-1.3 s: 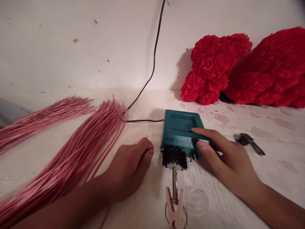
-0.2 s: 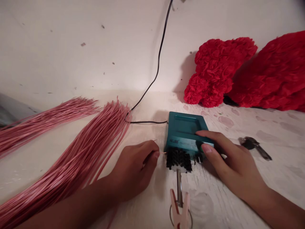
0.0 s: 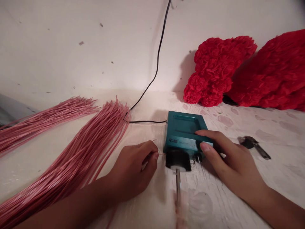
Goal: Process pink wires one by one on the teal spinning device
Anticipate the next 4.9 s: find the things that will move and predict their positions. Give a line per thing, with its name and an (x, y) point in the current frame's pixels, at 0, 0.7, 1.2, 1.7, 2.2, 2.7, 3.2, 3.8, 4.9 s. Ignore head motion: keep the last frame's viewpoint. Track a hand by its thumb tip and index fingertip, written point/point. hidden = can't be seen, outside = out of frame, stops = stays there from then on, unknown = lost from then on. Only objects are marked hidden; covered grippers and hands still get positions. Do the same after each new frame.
single pink wire: (161, 154) (164, 158) (165, 156) (166, 156) stops
left hand: (153, 154)/(154, 161) (161, 153)/(159, 163) (163, 152)/(159, 163) (165, 154)/(160, 164) (166, 152)/(161, 163) stops

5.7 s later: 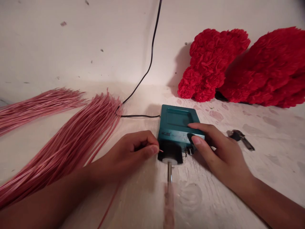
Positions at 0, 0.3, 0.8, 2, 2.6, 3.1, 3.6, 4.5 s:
right hand: (192, 138)/(189, 128) (192, 138)/(189, 128) (193, 138)/(190, 129) (192, 137)/(189, 128) (202, 139)/(188, 126) unknown

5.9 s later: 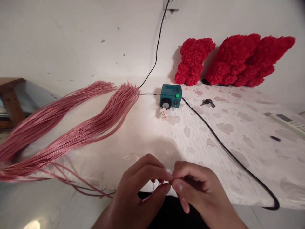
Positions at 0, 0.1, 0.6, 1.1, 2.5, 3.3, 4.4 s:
single pink wire: (171, 182) (171, 182) (169, 191) (170, 199) (171, 219) (177, 197) (172, 199)
left hand: (164, 181)/(172, 182) (164, 180)/(171, 182) (170, 193)/(163, 197) (174, 207)/(169, 211) (169, 225)/outside (172, 202)/(174, 216) (162, 195)/(169, 212)
right hand: (171, 180)/(172, 191) (171, 179)/(173, 191) (170, 190)/(173, 201) (175, 196)/(171, 211) (175, 216)/outside (179, 187)/(182, 199) (175, 193)/(186, 202)

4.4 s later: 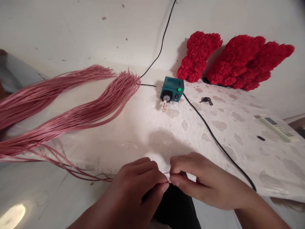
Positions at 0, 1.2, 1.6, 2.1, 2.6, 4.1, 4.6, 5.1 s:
single pink wire: (170, 182) (153, 108) (156, 94) (157, 103) (158, 102) (160, 110) (158, 104) (152, 106)
left hand: (160, 179)/(165, 193) (147, 111)/(148, 119) (152, 94)/(151, 99) (154, 104)/(154, 108) (154, 103)/(155, 107) (157, 111)/(156, 116) (155, 103)/(155, 108) (143, 93)/(143, 96)
right hand: (173, 177)/(182, 185) (181, 116)/(181, 122) (166, 99)/(167, 108) (162, 101)/(169, 109) (163, 98)/(173, 106) (165, 97)/(173, 107) (164, 97)/(173, 106) (164, 98)/(171, 106)

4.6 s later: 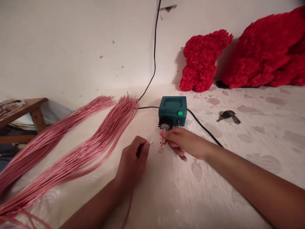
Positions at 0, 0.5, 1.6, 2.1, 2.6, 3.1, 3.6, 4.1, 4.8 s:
single pink wire: (151, 144) (143, 148) (158, 156) (159, 156) (159, 154) stops
left hand: (147, 143)/(148, 149) (130, 133)/(129, 137) (153, 159)/(154, 165) (153, 160)/(154, 166) (155, 156)/(155, 162) (157, 155)/(156, 162) stops
right hand: (158, 132)/(171, 144) (159, 132)/(170, 143) (160, 132)/(168, 143) (159, 132)/(169, 144) (159, 132)/(167, 144) (159, 134)/(166, 144) (159, 133)/(165, 144) (158, 132)/(174, 146) (158, 133)/(172, 144)

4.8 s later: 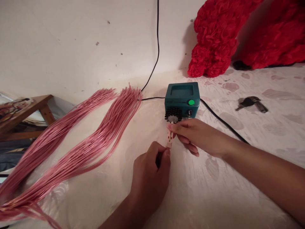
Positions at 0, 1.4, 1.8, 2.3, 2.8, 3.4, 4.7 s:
right hand: (165, 127)/(182, 138) (176, 116)/(187, 126) (191, 102)/(189, 97) (177, 136)/(168, 134) (178, 128)/(172, 130) (179, 128)/(174, 133) (180, 129)/(173, 132)

